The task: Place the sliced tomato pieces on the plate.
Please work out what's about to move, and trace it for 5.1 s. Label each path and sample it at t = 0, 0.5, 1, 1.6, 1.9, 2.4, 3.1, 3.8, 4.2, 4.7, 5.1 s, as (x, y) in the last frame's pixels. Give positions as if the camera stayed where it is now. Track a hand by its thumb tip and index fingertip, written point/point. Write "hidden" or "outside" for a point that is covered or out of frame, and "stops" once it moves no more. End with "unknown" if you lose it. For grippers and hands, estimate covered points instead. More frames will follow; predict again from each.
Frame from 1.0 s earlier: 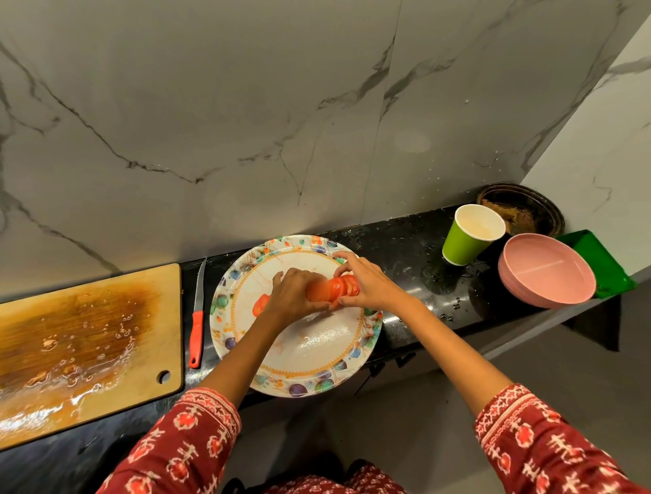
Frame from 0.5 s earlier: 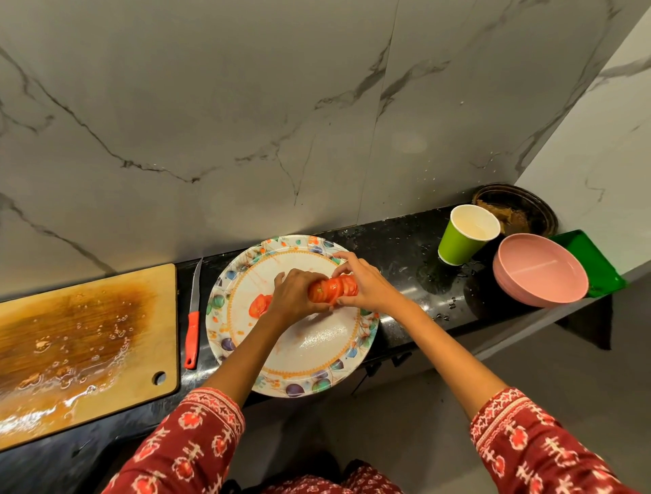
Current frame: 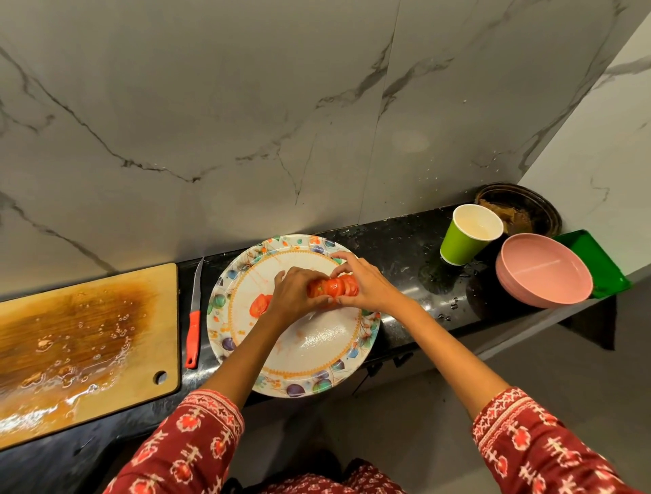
sliced tomato pieces: (328, 288) (331, 289) (342, 287) (348, 287) (346, 284) (350, 285) (357, 282) (299, 294) (327, 290) (310, 294) (309, 293)
left hand: (334, 295)/(326, 273) (341, 302)/(333, 271) (351, 300)/(343, 268) (357, 298)/(351, 270) (357, 297)/(347, 269) (362, 299)/(350, 267) (373, 290)/(361, 265) (372, 286)/(363, 267) (319, 266)/(310, 252) (279, 319)/(263, 296) (276, 314)/(264, 298)
right hand: (333, 300)/(330, 264) (343, 300)/(341, 256) (355, 299)/(355, 253) (368, 297)/(364, 252) (366, 294)/(363, 253) (365, 286)/(360, 254) (376, 285)/(375, 253) (371, 283)/(375, 252) (374, 277)/(380, 255) (365, 282)/(369, 256) (362, 278)/(365, 254)

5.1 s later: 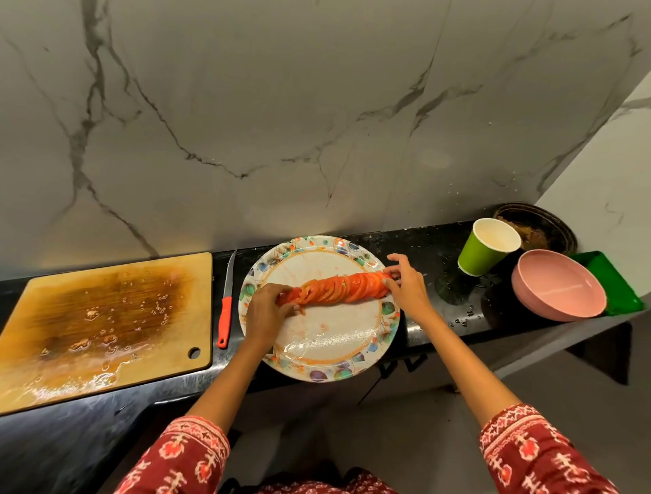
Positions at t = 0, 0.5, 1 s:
right hand: (384, 279)/(388, 257) (351, 297)/(350, 261) (352, 296)/(351, 255)

